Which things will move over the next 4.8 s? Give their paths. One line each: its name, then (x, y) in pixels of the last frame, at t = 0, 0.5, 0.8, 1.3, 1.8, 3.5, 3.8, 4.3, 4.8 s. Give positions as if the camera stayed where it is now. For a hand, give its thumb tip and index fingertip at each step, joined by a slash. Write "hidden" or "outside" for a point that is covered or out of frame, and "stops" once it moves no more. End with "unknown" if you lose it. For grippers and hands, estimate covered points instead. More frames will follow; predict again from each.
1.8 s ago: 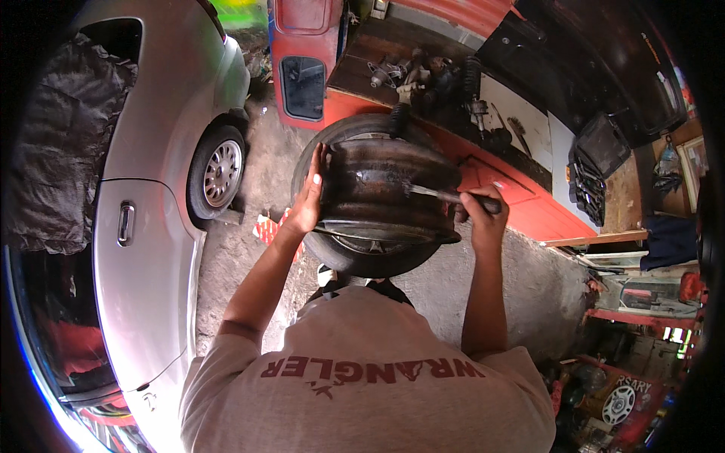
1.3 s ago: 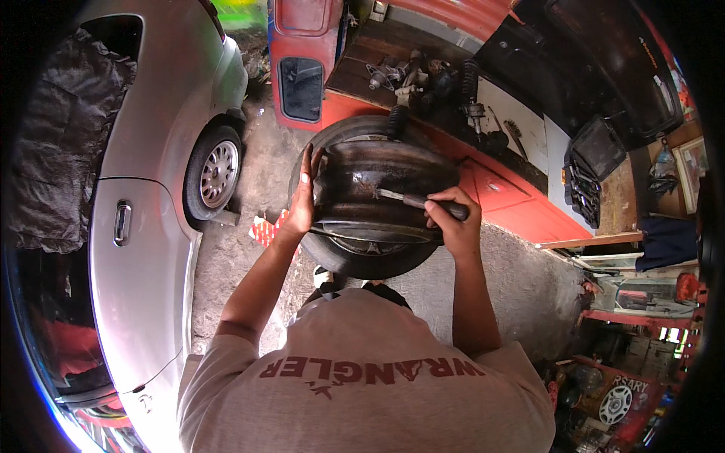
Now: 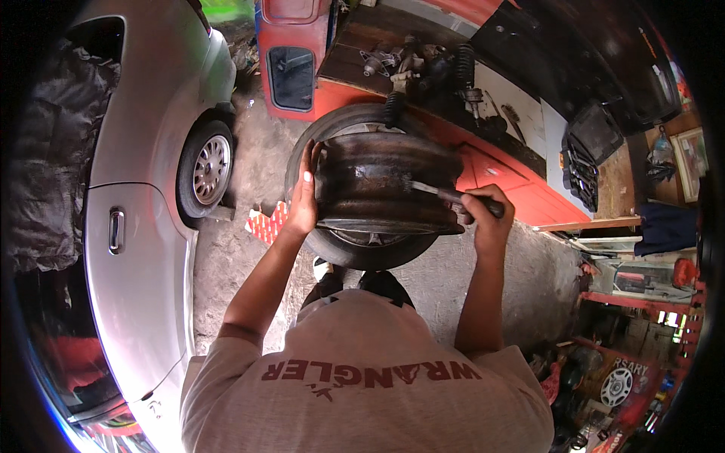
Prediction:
small wire brush with dark handle: (454, 196) (426, 187) (441, 191) (428, 189) (408, 191) (427, 200) (400, 191) (444, 189) (425, 192)
left hand: (305, 173)/(310, 140) (297, 166)/(300, 140) (291, 165)/(296, 138) (293, 164)/(302, 138) (289, 167)/(302, 141) (297, 176)/(307, 152) (300, 170)/(307, 147) (299, 169)/(307, 147) (286, 170)/(288, 143)
right hand: (464, 196)/(466, 194) (430, 187)/(432, 182) (442, 194)/(443, 188) (431, 190)/(432, 185) (411, 194)/(412, 189) (436, 201)/(438, 198) (408, 194)/(408, 188) (454, 188)/(454, 184) (439, 205)/(440, 181)

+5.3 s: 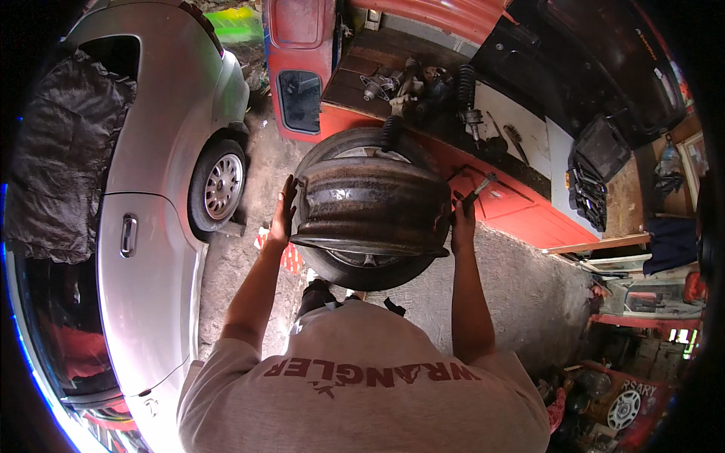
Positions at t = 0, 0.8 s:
small wire brush with dark handle: (473, 195) (461, 163)
left hand: (280, 192)/(291, 175) (282, 212)/(285, 194)
right hand: (460, 199)/(459, 192) (453, 176)/(448, 169)

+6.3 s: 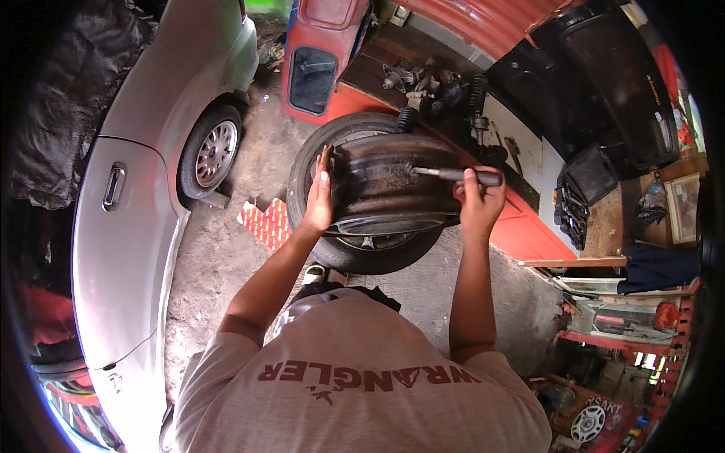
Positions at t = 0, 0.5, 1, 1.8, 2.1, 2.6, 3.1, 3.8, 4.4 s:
small wire brush with dark handle: (455, 174) (425, 175) (405, 175) (417, 174) (409, 185) (398, 186) (442, 183) (419, 196) (460, 196)
right hand: (460, 172)/(468, 172) (434, 167)/(442, 169) (416, 167)/(428, 166) (427, 169)/(436, 168) (420, 179)/(430, 179) (407, 181)/(417, 179) (446, 176)/(455, 177) (440, 192)/(444, 192) (472, 185)/(475, 188)

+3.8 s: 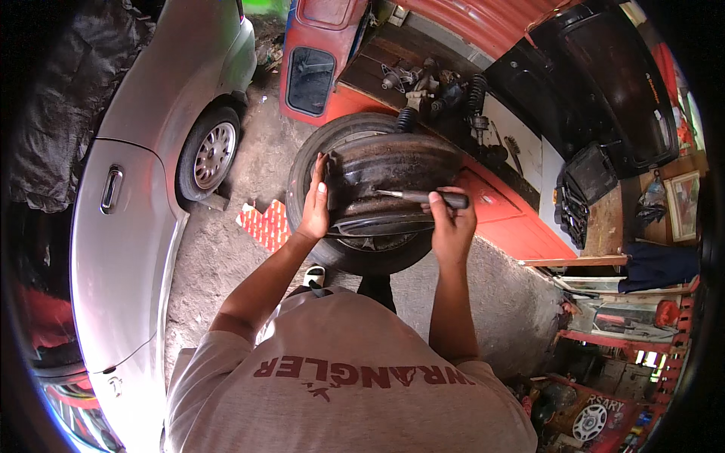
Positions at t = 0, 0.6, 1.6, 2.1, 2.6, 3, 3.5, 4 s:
rusty steel wheel rim: (392, 185) (393, 184) (388, 184) (382, 187) (385, 185) (375, 189) (387, 174) (396, 172)
small wire brush with dark handle: (421, 197) (463, 196) (436, 202) (486, 189) (464, 202) (430, 245) (460, 202) (488, 191)
left hand: (319, 185)/(321, 155) (314, 184)/(317, 162) (299, 190)/(301, 175) (292, 194)/(295, 180) (297, 176)/(300, 166) (330, 146)/(317, 125) (338, 170)/(312, 144) (343, 163)/(322, 136)
right hand: (443, 192)/(447, 192) (475, 185)/(478, 188) (454, 196)/(458, 198) (488, 198)/(490, 192) (465, 205)/(464, 198) (431, 240)/(433, 233) (463, 204)/(460, 195) (503, 206)/(499, 197)

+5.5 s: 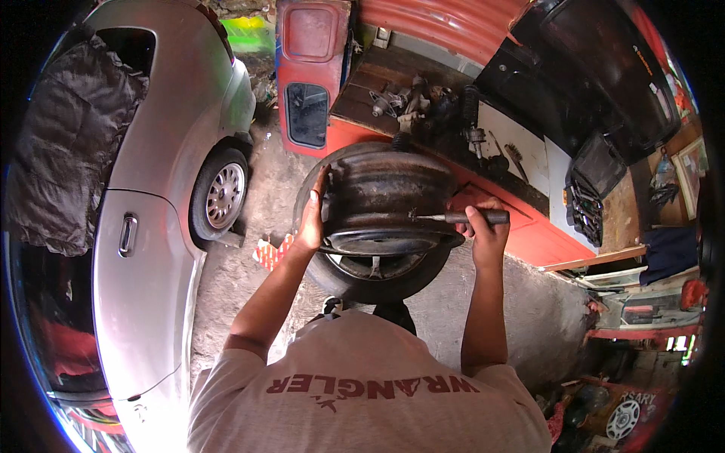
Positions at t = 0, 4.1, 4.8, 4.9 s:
small wire brush with dark handle: (459, 217) (428, 177) (439, 178) (464, 188)
right hand: (468, 207)/(473, 211) (422, 177)/(423, 171) (436, 177)/(436, 172) (461, 180)/(460, 177)

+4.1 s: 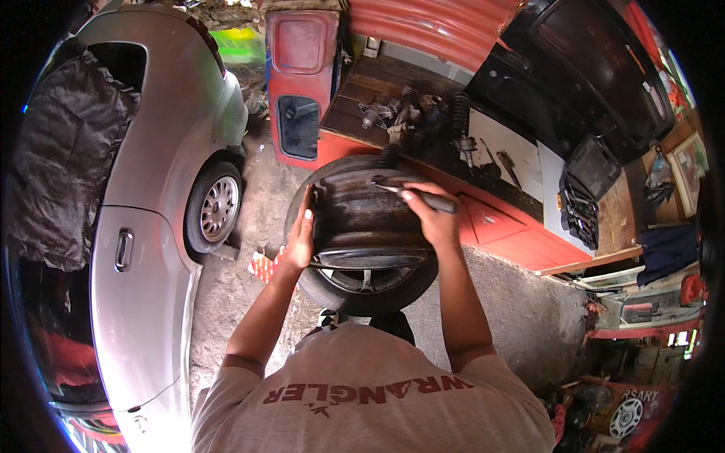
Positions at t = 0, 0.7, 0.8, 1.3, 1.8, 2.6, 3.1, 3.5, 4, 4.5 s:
small wire brush with dark handle: (413, 194) (426, 195) (451, 202) (396, 200) (449, 201) (428, 217) (419, 214) (419, 215) (422, 202) (461, 201)
right hand: (408, 194)/(409, 188) (423, 193)/(422, 188) (448, 195)/(447, 192) (393, 199)/(394, 190) (447, 194)/(447, 191) (428, 225)/(425, 219) (417, 221)/(418, 217) (414, 219)/(415, 214) (409, 205)/(418, 198) (449, 197)/(460, 195)

